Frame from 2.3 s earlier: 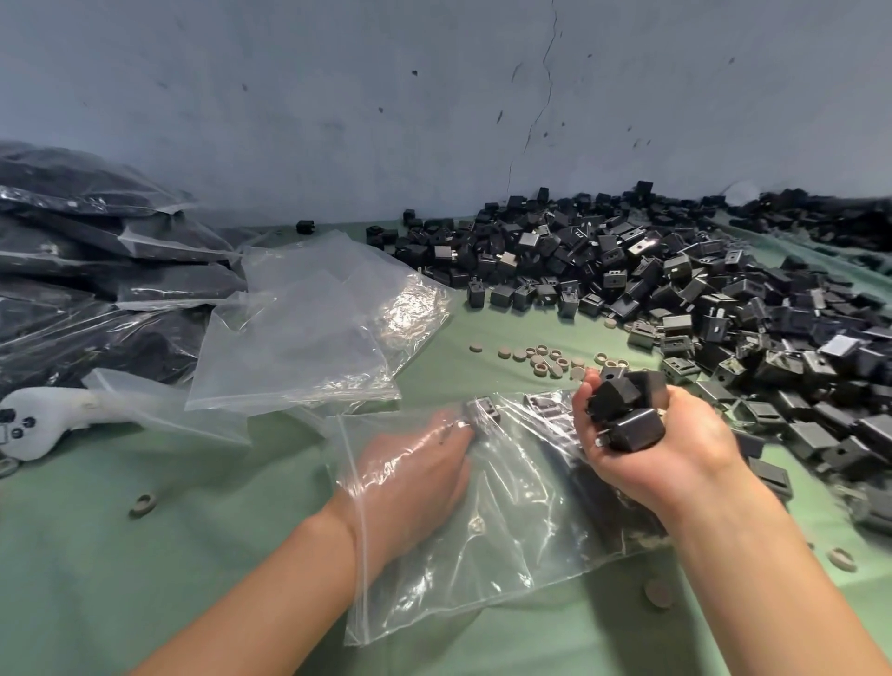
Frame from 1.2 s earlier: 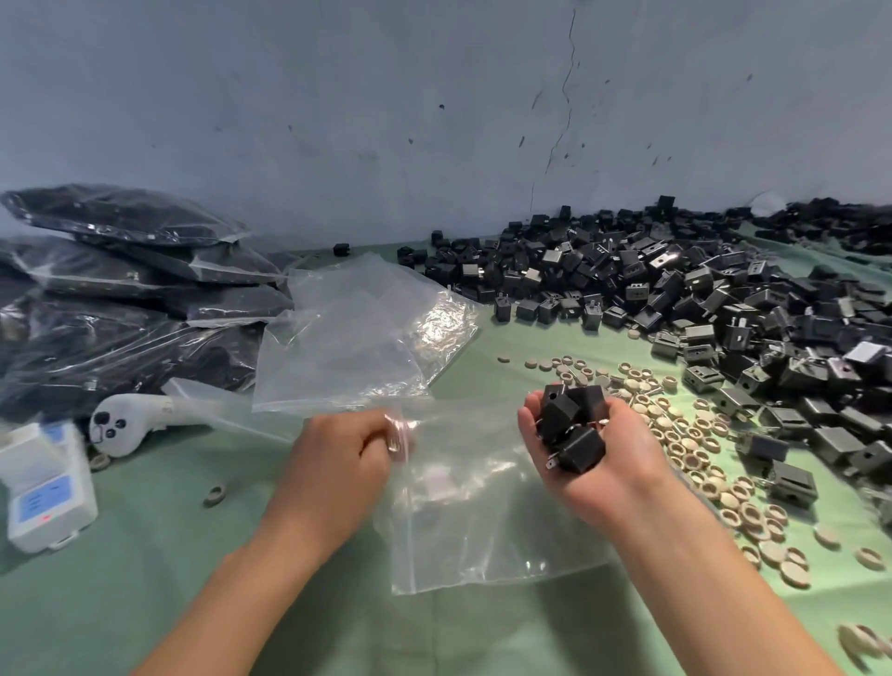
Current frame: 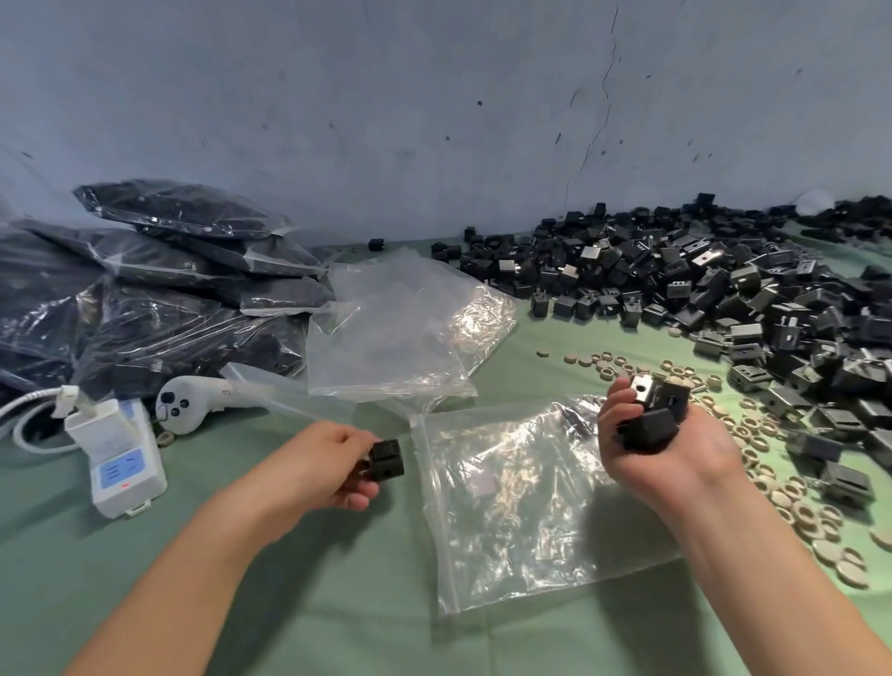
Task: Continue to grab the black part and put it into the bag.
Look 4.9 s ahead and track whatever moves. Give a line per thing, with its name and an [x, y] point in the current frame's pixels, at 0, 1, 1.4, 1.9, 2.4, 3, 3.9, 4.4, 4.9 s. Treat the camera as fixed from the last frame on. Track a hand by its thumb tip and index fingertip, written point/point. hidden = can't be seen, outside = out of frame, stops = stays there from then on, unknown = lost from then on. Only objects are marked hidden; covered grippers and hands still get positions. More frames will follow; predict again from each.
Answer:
clear zip bag of parts: [557, 495] [572, 483] [590, 489] [580, 496] [571, 500] [571, 500] [569, 499] [585, 501] [575, 498]
handful of black plug parts: [652, 414] [698, 410] [711, 411] [712, 413] [603, 426] [553, 458] [685, 414] [721, 404] [729, 402]
black plug part: [383, 460] [554, 467] [595, 439] [608, 425] hidden hidden hidden hidden hidden
black plug part: hidden hidden hidden hidden hidden [493, 419] [504, 505] [585, 502] [626, 472]
left hand: [369, 437]/[386, 454] [547, 459]/[546, 446] [591, 464]/[604, 436] [602, 473]/[626, 452] [441, 416]/[474, 420] [507, 431]/[496, 400] [518, 514]/[513, 454] [573, 504]/[576, 492] [610, 479]/[608, 479]
right hand: [644, 389]/[614, 371] [689, 391]/[659, 370] [710, 387]/[670, 371] [711, 388]/[675, 371] [600, 391]/[565, 379] [528, 417]/[500, 430] [677, 375]/[643, 357] [716, 369]/[690, 346] [724, 370]/[699, 345]

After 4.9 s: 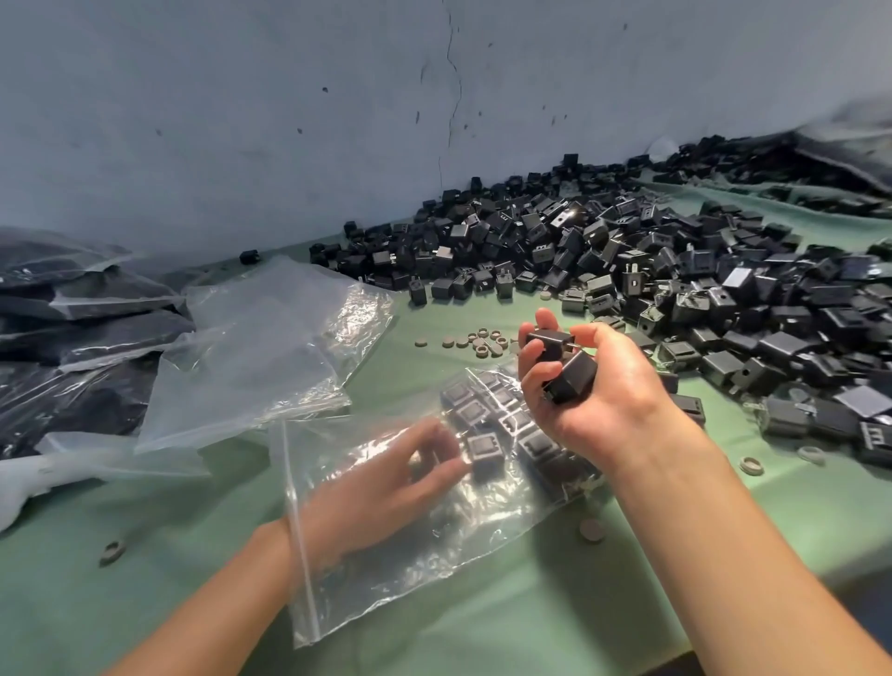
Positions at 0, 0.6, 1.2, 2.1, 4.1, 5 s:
clear zip bag of parts: [432, 495] [436, 498] [415, 516] stops
handful of black plug parts: [562, 364] [562, 366] [399, 511] hidden [430, 462] hidden
black plug part: [484, 453] [492, 433] hidden hidden hidden hidden
black plug part: hidden hidden [349, 462] [262, 518] hidden hidden
left hand: [468, 465]/[468, 464] [434, 480]/[455, 468] [371, 508]/[351, 434] [286, 538]/[254, 523] [348, 480]/[309, 513] [233, 531]/[225, 499]
right hand: [554, 333]/[526, 313] [551, 333]/[528, 323] [320, 402]/[325, 460] [369, 458]/[383, 488] [397, 365]/[371, 418] [346, 507]/[272, 488]

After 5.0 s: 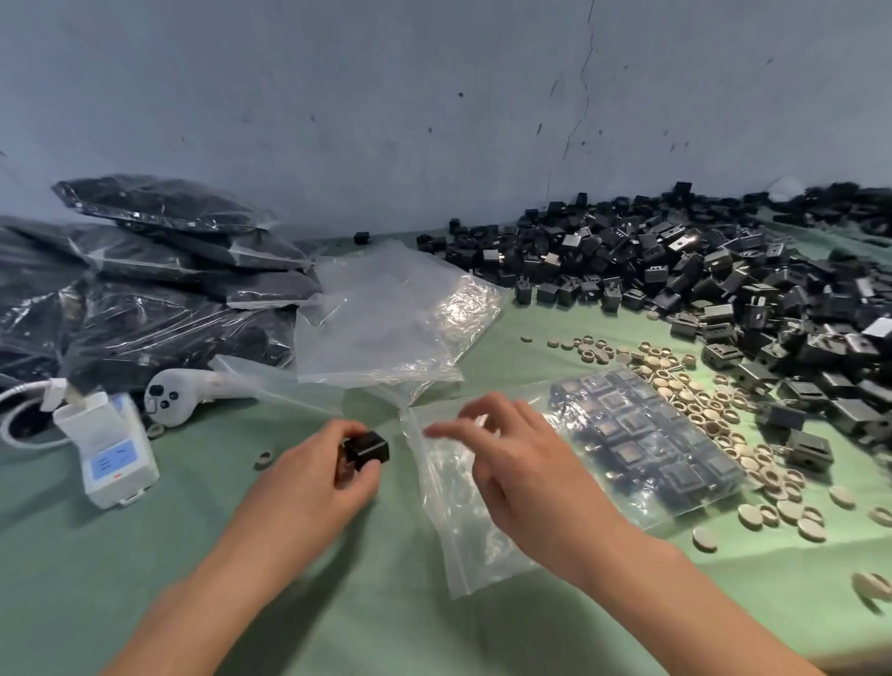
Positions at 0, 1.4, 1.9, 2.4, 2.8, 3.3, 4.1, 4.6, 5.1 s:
clear zip bag of parts: [578, 467] [564, 446] [548, 448] [546, 489] stops
right hand: [481, 461]/[427, 430] [456, 466]/[449, 464] [459, 473]/[454, 466] [518, 409]/[499, 388] [597, 416]/[576, 416] [654, 376]/[628, 372] [786, 382]/[783, 353] outside [804, 380]/[816, 362]

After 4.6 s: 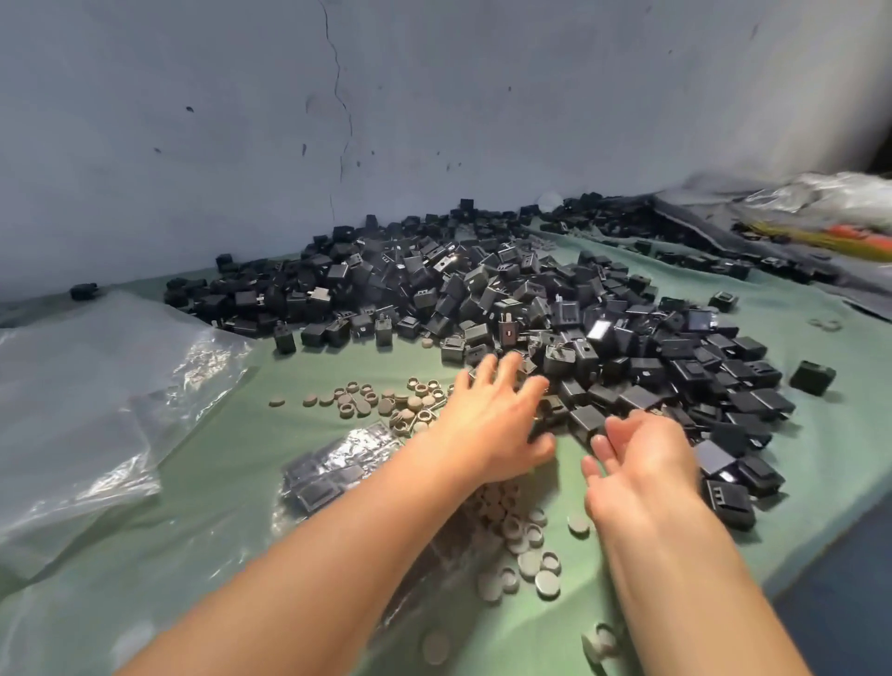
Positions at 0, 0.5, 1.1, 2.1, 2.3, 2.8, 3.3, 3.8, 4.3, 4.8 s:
handful of black plug parts: hidden [488, 339] [483, 352] [454, 335] [398, 330] [343, 424] [245, 547] [282, 594] [295, 555] [277, 576]
black plug part: hidden hidden hidden hidden hidden [280, 361] outside outside outside outside
left hand: [551, 432]/[541, 370] [498, 359]/[489, 323] [503, 372]/[494, 343] [471, 312]/[463, 317] [404, 284]/[423, 307] [340, 360]/[323, 336] [9, 550]/[94, 486] outside outside outside
right hand: [611, 420]/[610, 415] [539, 400]/[543, 380] [536, 399]/[541, 375] [524, 391]/[527, 364] [492, 385]/[492, 361] [363, 374]/[286, 379] [271, 495]/[249, 465] [305, 530]/[283, 509] [269, 521]/[304, 477] [240, 542]/[259, 498]

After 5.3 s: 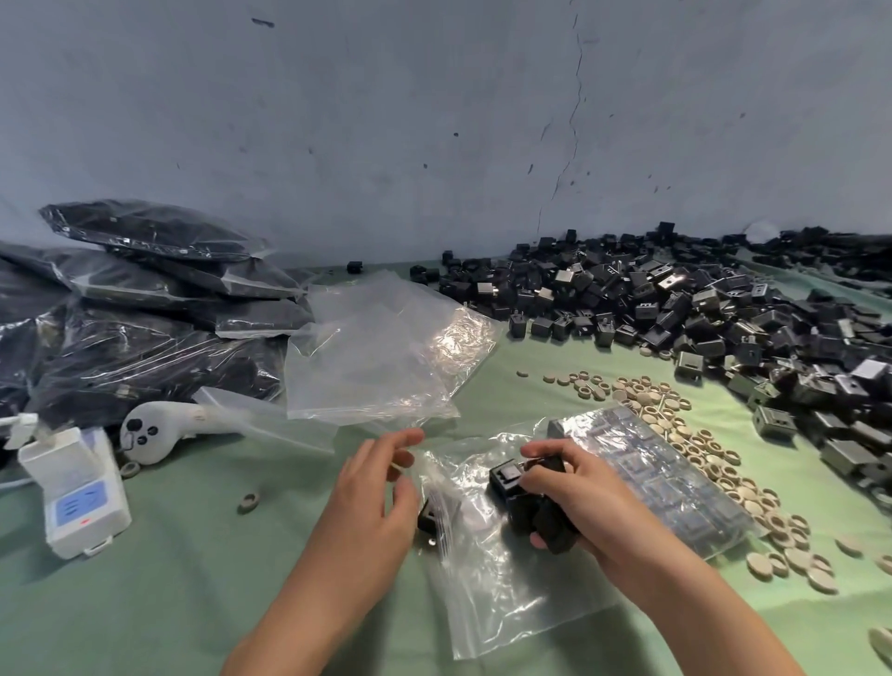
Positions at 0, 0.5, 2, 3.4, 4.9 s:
clear zip bag of parts: [571, 523] [571, 523] [581, 532] [562, 508] [552, 525]
handful of black plug parts: [544, 509] [544, 496] [501, 589] [633, 445] [636, 458]
black plug part: [426, 523] hidden [475, 492] [548, 456] [548, 441]
black plug part: [507, 481] [491, 490] [342, 491] stops
left hand: [412, 475]/[432, 441] [505, 485]/[504, 436] [458, 561]/[483, 531] [539, 475]/[550, 470] [540, 477]/[557, 458]
right hand: [518, 480]/[514, 455] [517, 461]/[514, 440] [453, 526]/[463, 527] [611, 387]/[609, 386] [622, 395]/[622, 402]

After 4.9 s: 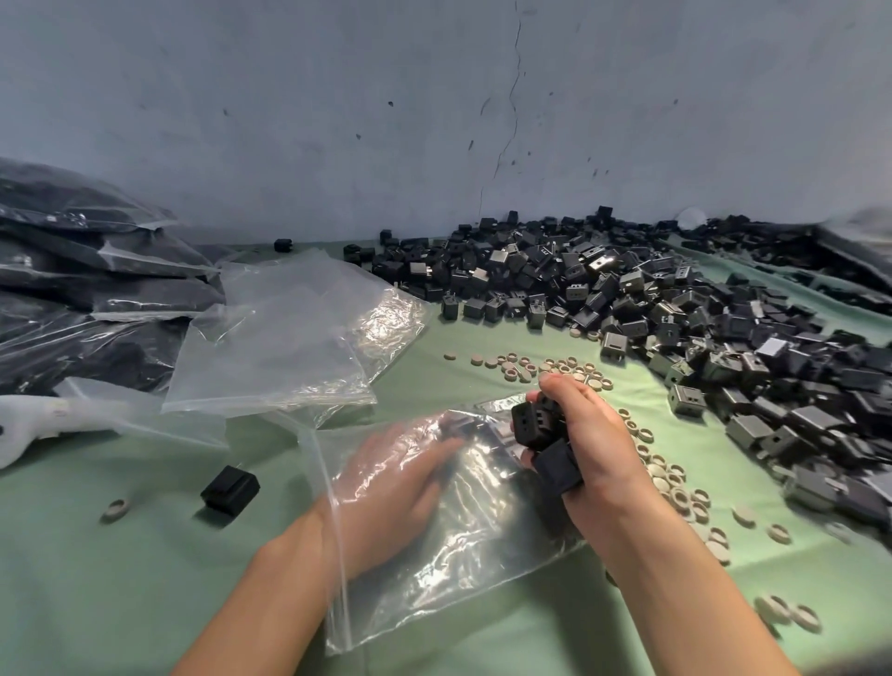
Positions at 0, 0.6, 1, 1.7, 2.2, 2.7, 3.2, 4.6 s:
handful of black plug parts: [546, 440] [521, 476] [528, 484] [558, 478] [563, 466] [557, 458] [500, 487] [623, 472]
black plug part: [230, 491] [233, 492] [338, 508] [407, 511] [461, 459] [464, 434] hidden hidden
left hand: [450, 464]/[470, 444] [241, 494]/[226, 462] [332, 549]/[319, 522] [393, 537]/[422, 488] [459, 494]/[485, 470] [455, 471]/[471, 444] [291, 446]/[321, 440] [334, 536]/[339, 508]
right hand: [534, 376]/[534, 383] [508, 407]/[504, 411] [516, 412]/[512, 416] [552, 411]/[552, 425] [555, 397]/[551, 411] [548, 395]/[546, 406] [479, 416]/[479, 412] [605, 404]/[601, 418]

